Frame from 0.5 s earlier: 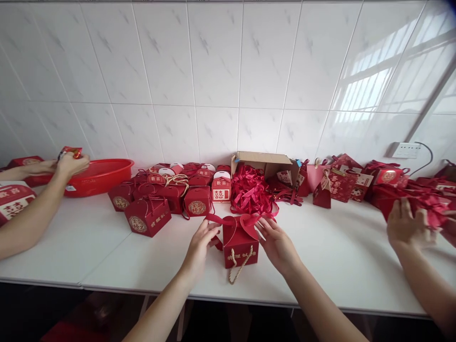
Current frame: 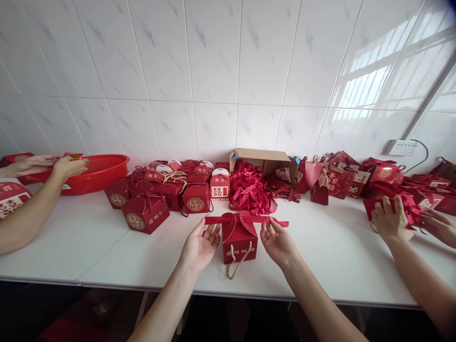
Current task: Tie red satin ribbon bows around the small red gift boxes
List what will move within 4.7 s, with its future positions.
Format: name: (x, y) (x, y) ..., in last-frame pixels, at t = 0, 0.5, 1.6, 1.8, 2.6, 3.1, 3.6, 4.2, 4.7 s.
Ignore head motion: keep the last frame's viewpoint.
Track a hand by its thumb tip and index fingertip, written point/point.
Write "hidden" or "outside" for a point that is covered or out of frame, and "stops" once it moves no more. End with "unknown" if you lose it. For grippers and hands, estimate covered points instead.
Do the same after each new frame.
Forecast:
red satin ribbon: (242, 219) (241, 214) (241, 196) (240, 196) (234, 191) (240, 215) (235, 224) (238, 226) (244, 227)
left hand: (207, 221)/(210, 219) (204, 185)/(207, 184) (226, 159)/(232, 161) (226, 158)/(232, 162) (233, 179)/(238, 175) (185, 204)/(193, 198) (222, 220)/(217, 220) (228, 220)/(215, 232) (230, 226)/(226, 225)
right hand: (268, 217)/(271, 220) (277, 187)/(279, 189) (266, 155)/(260, 163) (264, 155)/(260, 163) (251, 183)/(238, 186) (290, 208)/(287, 211) (253, 217)/(254, 220) (253, 221)/(260, 230) (268, 221)/(271, 232)

